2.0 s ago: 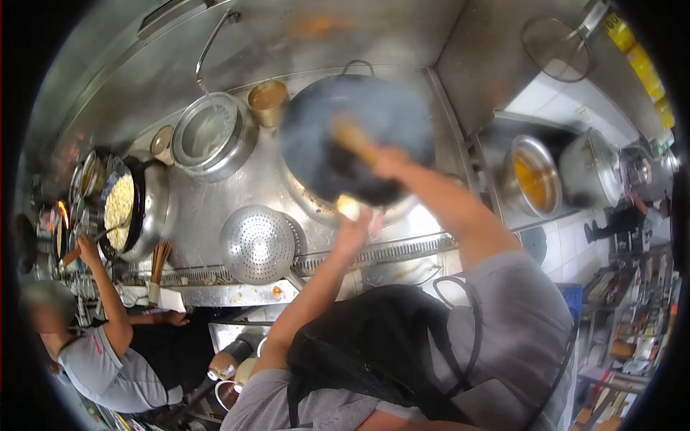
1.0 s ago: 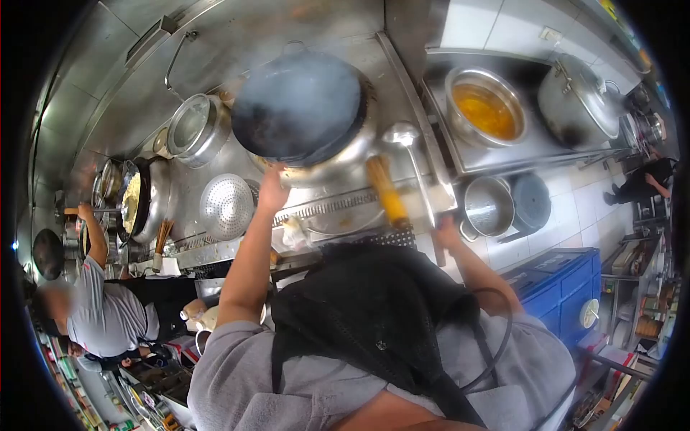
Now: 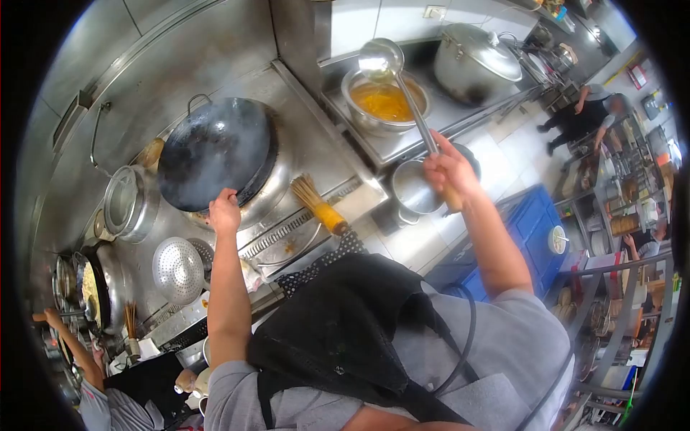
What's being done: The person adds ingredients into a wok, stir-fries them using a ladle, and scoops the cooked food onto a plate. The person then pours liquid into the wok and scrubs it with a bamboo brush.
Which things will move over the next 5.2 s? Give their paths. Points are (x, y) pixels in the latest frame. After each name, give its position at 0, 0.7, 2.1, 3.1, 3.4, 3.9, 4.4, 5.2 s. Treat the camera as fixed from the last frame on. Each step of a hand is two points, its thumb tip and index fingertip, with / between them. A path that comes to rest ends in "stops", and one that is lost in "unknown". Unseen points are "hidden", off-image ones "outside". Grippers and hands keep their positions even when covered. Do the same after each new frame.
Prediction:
long steel ladle with wooden grip: (412, 106) (192, 155) outside outside outside outside outside (203, 169)
small steel ingredient bowl: hidden hidden outside outside outside outside outside (166, 218)
left hand: (234, 197)/(234, 192) (230, 197)/(230, 194) outside outside outside outside outside (168, 232)/(171, 235)
right hand: (434, 157)/(432, 134) (245, 206)/(242, 165) (268, 415)/(266, 422) outside/(233, 427) outside outside outside (242, 153)/(233, 152)

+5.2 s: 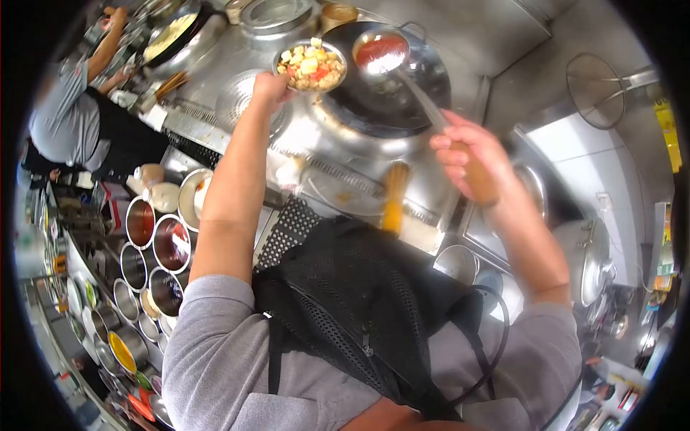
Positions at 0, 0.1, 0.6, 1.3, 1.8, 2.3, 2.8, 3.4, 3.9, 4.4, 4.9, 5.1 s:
long steel ladle with wooden grip: (420, 99) (436, 101) (421, 136) (438, 129) (360, 11) (329, 4) (262, 4) (486, 67) (388, 109) (238, 234) (230, 212) (230, 220)
small steel ingredient bowl: (309, 67) (331, 62) (366, 41) (344, 30) (236, 55) (216, 53) (202, 63) (250, 75) (211, 220) (220, 406) outside outside
left hand: (290, 74)/(288, 78) (308, 69)/(305, 73) (345, 53)/(344, 50) (307, 53)/(308, 52) (225, 96)/(227, 92) (218, 96)/(220, 93) (204, 107)/(207, 102) (242, 111)/(244, 108) (215, 237)/(212, 230) (236, 404)/(233, 397) (212, 238)/(220, 237) (210, 223)/(218, 222)
right hand: (449, 130)/(436, 113) (453, 128)/(447, 116) (410, 208)/(427, 194) (436, 202)/(449, 187) (368, 48)/(375, 33) (331, 33)/(342, 19) (267, 1)/(268, 2) (463, 104)/(484, 92) (407, 159)/(397, 149) (297, 253)/(286, 247) (288, 229)/(273, 209) (294, 235)/(279, 215)

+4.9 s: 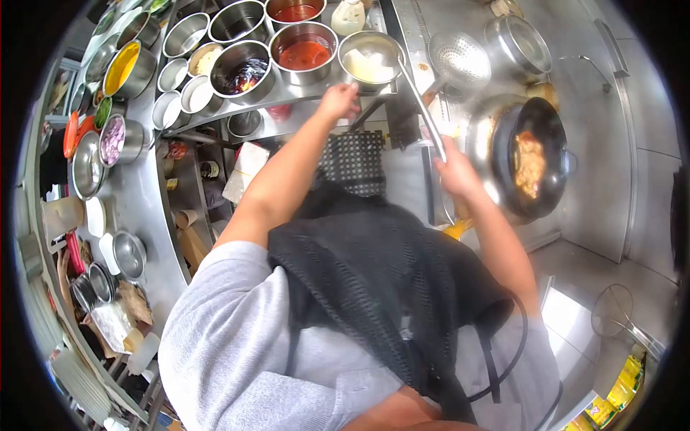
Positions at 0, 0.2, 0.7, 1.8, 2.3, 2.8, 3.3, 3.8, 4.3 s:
long steel ladle with wooden grip: (415, 97) (405, 101) (411, 95) (547, 187) (557, 214) (554, 194) (538, 202) (542, 197) (528, 197)
white cloth: (444, 130) (444, 130) (444, 130) (444, 130) (454, 125) (506, 112) (518, 151) (489, 156) (497, 152)
left hand: (356, 86)/(356, 94) (366, 78)/(369, 85) (366, 79)/(368, 86) (452, 124)/(451, 108) (455, 132)/(459, 118) (521, 113)/(512, 121) (529, 151)/(522, 159) (497, 158)/(495, 162) (502, 155)/(501, 159)
right hand: (437, 161)/(442, 138) (438, 170)/(441, 146) (450, 159)/(446, 140) (519, 219)/(517, 202) (541, 221)/(541, 215) (534, 197)/(534, 196) (504, 240)/(519, 237) (512, 240)/(530, 229) (500, 242)/(520, 229)

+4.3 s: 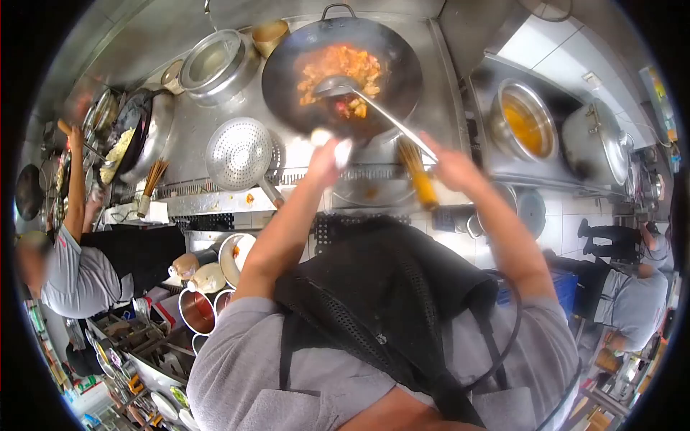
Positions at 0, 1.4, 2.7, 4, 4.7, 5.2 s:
black wok: (342, 81) (344, 94) (338, 78) (338, 94) (341, 75) (346, 66)
long steel ladle with wooden grip: (388, 116) (419, 120) (414, 140) (411, 103) (399, 125) (457, 158)
white cloth: (334, 147) (329, 166) (337, 149) (337, 177) (328, 125) (341, 118)
left hand: (338, 140)/(342, 140) (330, 155)/(337, 154) (341, 136)/(347, 141) (340, 157)/(340, 155) (328, 115)/(337, 118) (343, 108)/(352, 114)
right hand: (438, 166)/(426, 134) (477, 190)/(467, 150) (474, 198)/(464, 159) (452, 166)/(449, 129) (425, 198)/(435, 164) (449, 219)/(471, 198)

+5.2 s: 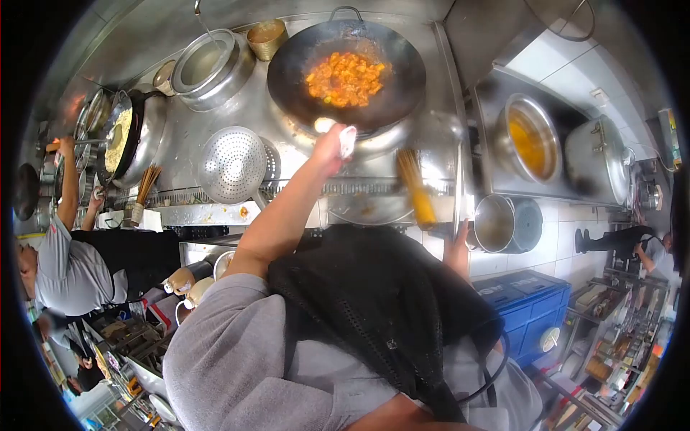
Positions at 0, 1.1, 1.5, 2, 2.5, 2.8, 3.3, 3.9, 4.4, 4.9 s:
black wok: (346, 78) (350, 83) (350, 83) (350, 83) (350, 83) (342, 81) (343, 78) (340, 89) (341, 98) (340, 99)
long steel ladle with wooden grip: (459, 178) (447, 190) (447, 190) (503, 182) (539, 176) (539, 177) (416, 125) (401, 135) (409, 128) (391, 115)
white cloth: (340, 136) (317, 184) (333, 157) (322, 167) (318, 166) (333, 147) (342, 136) (342, 140) (319, 153) (336, 191)
left hand: (342, 125)/(351, 131) (304, 163)/(322, 173) (323, 137)/(343, 149) (312, 148)/(332, 158) (308, 145)/(325, 156) (324, 128)/(344, 141) (342, 118)/(351, 127) (341, 127)/(349, 132) (322, 144)/(328, 147) (338, 177)/(339, 175)
right hand: (447, 241)/(471, 220) (406, 253)/(408, 261) (462, 258)/(471, 246) (458, 276)/(469, 260) (550, 203)/(551, 200) (513, 232)/(537, 207) (426, 209)/(437, 173) (471, 206)/(451, 164) (471, 210)/(460, 169) (440, 193)/(431, 153)

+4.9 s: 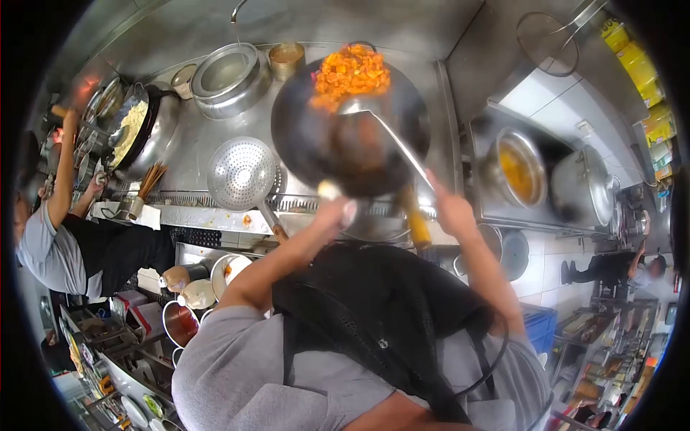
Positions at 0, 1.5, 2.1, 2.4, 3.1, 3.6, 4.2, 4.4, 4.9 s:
black wok: (350, 124) (356, 104) (356, 104) (356, 104) (356, 104) (361, 101) (357, 119) (357, 116) (355, 125)
long steel ladle with wooden grip: (397, 140) (402, 82) (242, 72) (226, 74) (460, 114) (450, 203) stops
white cloth: (342, 205) (310, 224) (230, 221) (232, 219) (347, 177) (372, 155) (356, 163) (356, 157) (351, 172)
left hand: (345, 192)/(346, 191) (302, 207)/(316, 213) (222, 209)/(233, 210) (225, 206)/(237, 210) (332, 158)/(352, 168) (372, 147)/(376, 149) (356, 151)/(363, 153) (358, 148)/(364, 151) (352, 159)/(359, 163)
right hand: (438, 208)/(431, 172) (422, 140)/(428, 106) (232, 97)/(232, 97) (215, 64)/(218, 65) (461, 159)/(470, 142) (454, 276)/(463, 256) (449, 273)/(459, 251) (449, 272)/(460, 251) (455, 267)/(462, 247)

